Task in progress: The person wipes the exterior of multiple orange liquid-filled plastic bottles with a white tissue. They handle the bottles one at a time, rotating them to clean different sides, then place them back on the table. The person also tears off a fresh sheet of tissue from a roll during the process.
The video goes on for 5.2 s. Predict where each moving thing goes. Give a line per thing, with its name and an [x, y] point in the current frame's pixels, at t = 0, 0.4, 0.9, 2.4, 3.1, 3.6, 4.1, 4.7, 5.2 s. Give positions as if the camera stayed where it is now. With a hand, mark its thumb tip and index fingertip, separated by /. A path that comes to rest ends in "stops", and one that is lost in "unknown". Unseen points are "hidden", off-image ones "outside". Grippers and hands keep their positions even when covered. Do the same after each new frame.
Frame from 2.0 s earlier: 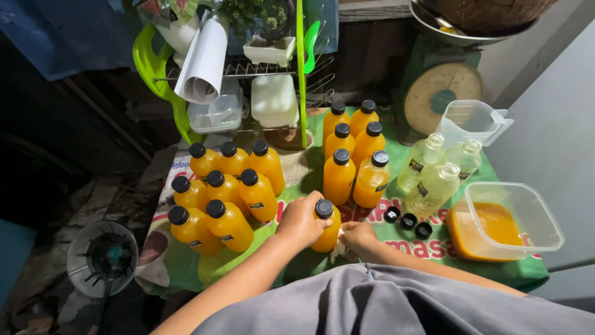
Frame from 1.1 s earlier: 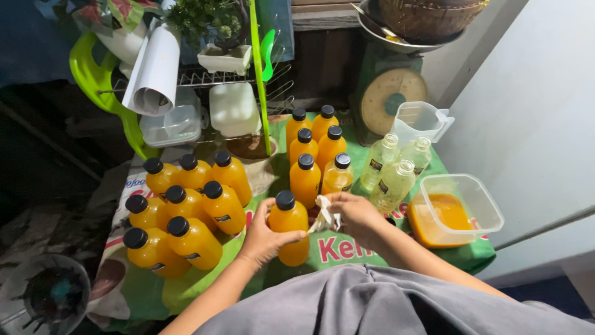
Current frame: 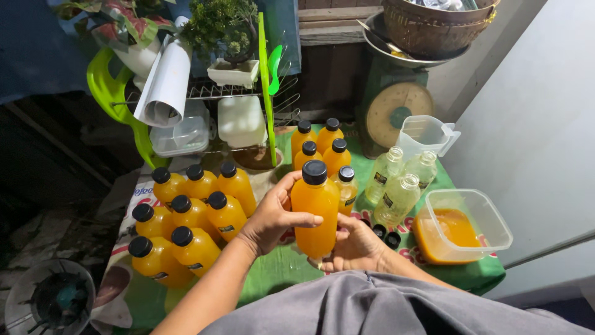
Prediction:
orange juice bottle with black cap: [315, 209] [322, 201] [323, 197] [356, 187] [331, 187] [321, 194] [335, 185] [340, 187] [329, 182]
crumpled white tissue: [323, 262] [325, 256] [344, 246] hidden [352, 242] [352, 178] [352, 190] [352, 241] [343, 239]
left hand: [319, 221]/[319, 176] [342, 213]/[316, 177] [339, 201]/[319, 171] [370, 199]/[348, 158] [355, 189]/[324, 165] [343, 200]/[315, 168] [358, 195]/[333, 157] [356, 199]/[334, 155] [357, 182]/[317, 162]
right hand: [333, 211]/[308, 230] [334, 210]/[314, 226] [334, 214]/[320, 228] [352, 201]/[332, 202] [347, 209]/[333, 218] [362, 166]/[347, 167] [346, 194]/[334, 187] [349, 201]/[330, 213] [350, 200]/[332, 208]

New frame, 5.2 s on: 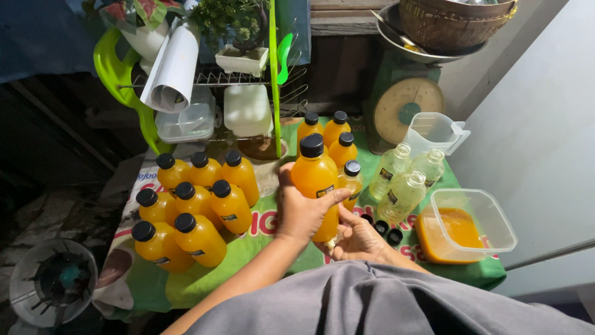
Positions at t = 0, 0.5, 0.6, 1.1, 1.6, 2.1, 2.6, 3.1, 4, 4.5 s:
orange juice bottle with black cap: [316, 188] [305, 193] [303, 195] [308, 206] [318, 198] [323, 190] [310, 203] [320, 220] [350, 213] [347, 206]
crumpled white tissue: [330, 246] [335, 244] [336, 242] [326, 171] [327, 211] [327, 245] [345, 223] [342, 206] [363, 190] [374, 182]
left hand: [345, 190]/[305, 166] [323, 188]/[300, 167] [321, 193]/[293, 167] [320, 208]/[303, 176] [330, 203]/[316, 165] [337, 199]/[322, 157] [325, 212]/[311, 174] [327, 233]/[317, 198] [309, 239]/[300, 202] [273, 204]/[265, 186]
right hand: [340, 206]/[321, 213] [329, 210]/[317, 223] [330, 212]/[323, 223] [336, 170]/[317, 164] [329, 200]/[317, 200] [335, 202]/[311, 216] [336, 198]/[332, 203] [321, 221]/[324, 190] [354, 203]/[353, 183] [352, 180]/[367, 169]

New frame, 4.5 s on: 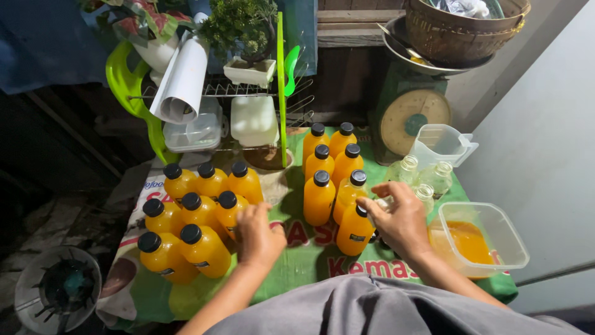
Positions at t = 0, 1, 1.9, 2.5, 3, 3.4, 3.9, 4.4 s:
orange juice bottle with black cap: [233, 217] [272, 241] [244, 246] [236, 235] [241, 220] [250, 222] [248, 220] [236, 221]
crumpled white tissue: [382, 204] [325, 244] [273, 217] [267, 221] [277, 238] [283, 248] [276, 226] [281, 246]
left hand: [277, 224]/[270, 205] [274, 225]/[271, 211] [262, 228]/[266, 218] [260, 223]/[258, 208] [261, 216]/[260, 201] [261, 247]/[245, 205] [261, 241]/[251, 203] [256, 223]/[257, 206]
right hand: [359, 201]/[375, 190] [330, 237]/[321, 229] [274, 221]/[271, 211] [268, 217]/[266, 208] [281, 222]/[273, 214] [275, 227]/[272, 230] [276, 214]/[274, 209] [279, 228]/[275, 228]

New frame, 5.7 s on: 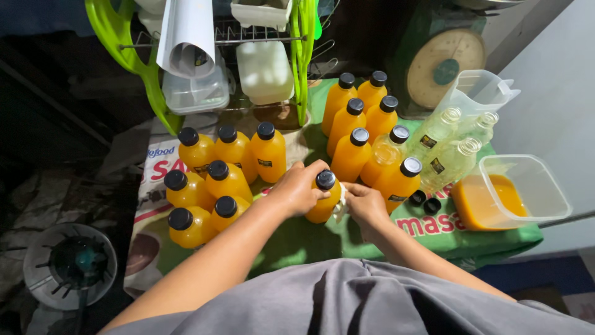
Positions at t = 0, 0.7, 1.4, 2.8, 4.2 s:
orange juice bottle with black cap: [323, 197] [317, 195] [332, 177] [388, 181] [317, 154]
crumpled white tissue: [340, 203] [333, 216] [351, 134] [411, 120] [319, 236]
left hand: [328, 195]/[327, 174] [329, 218]/[310, 180] [326, 149]/[352, 147] [352, 127]/[405, 144] [292, 103]/[326, 119]
right hand: [340, 190]/[334, 187] [334, 212]/[326, 202] [359, 150]/[352, 125] [429, 139]/[427, 118] [338, 255]/[323, 242]

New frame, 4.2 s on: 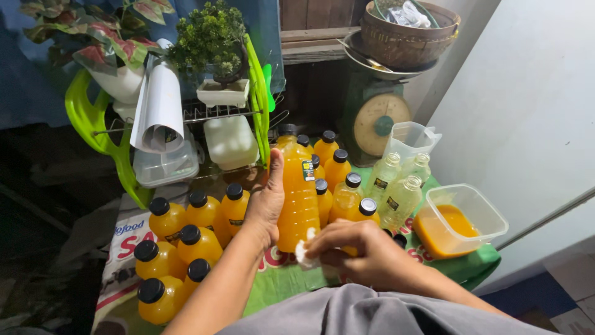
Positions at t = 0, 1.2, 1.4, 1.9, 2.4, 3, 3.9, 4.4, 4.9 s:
orange juice bottle with black cap: [295, 190] [325, 184] [324, 185] [312, 185] [307, 183] [326, 194] [309, 194] [330, 177] [319, 184]
crumpled white tissue: [306, 251] hidden hidden [341, 154] [339, 156] [348, 153] [329, 170] [359, 142] [347, 144]
left hand: [271, 152]/[298, 164] [279, 171]/[331, 198] [295, 181]/[339, 199] [283, 179]/[322, 199] [276, 187]/[304, 196] [328, 222]/[321, 196] [335, 218]/[310, 190] [334, 210]/[309, 179] [332, 216]/[329, 172]
right hand: [324, 264]/[310, 255] [334, 164]/[330, 132] [330, 167]/[327, 132] [325, 167]/[327, 139] [327, 171]/[333, 144] [325, 180]/[331, 138] [317, 188]/[322, 160] [320, 166]/[350, 135] [326, 171]/[333, 135]

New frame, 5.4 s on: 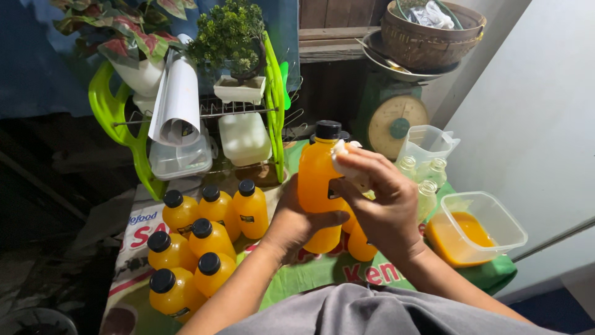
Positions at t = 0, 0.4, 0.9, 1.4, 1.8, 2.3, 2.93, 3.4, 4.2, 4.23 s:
orange juice bottle with black cap: [323, 187] [314, 174] [294, 163] [308, 166] [306, 165] [301, 168] [289, 169] [295, 191] [322, 230] [321, 230]
crumpled white tissue: [346, 158] [339, 151] [331, 205] [330, 224] [329, 240] [346, 220] [322, 209] [349, 232] [347, 195] [347, 197]
left hand: [344, 216]/[332, 177] [335, 194]/[325, 164] [313, 185]/[320, 176] [335, 191]/[324, 170] [335, 188]/[314, 154] [329, 193]/[316, 160] [298, 176]/[294, 153] [315, 203]/[299, 178] [339, 250]/[327, 210] [339, 251]/[326, 208]
right hand: [336, 186]/[341, 156] [349, 173]/[342, 144] [343, 219]/[331, 196] [349, 187]/[318, 199] [343, 190]/[310, 223] [343, 198]/[332, 197] [325, 230]/[318, 216] [355, 228]/[345, 212] [336, 214]/[327, 191] [336, 215]/[326, 191]

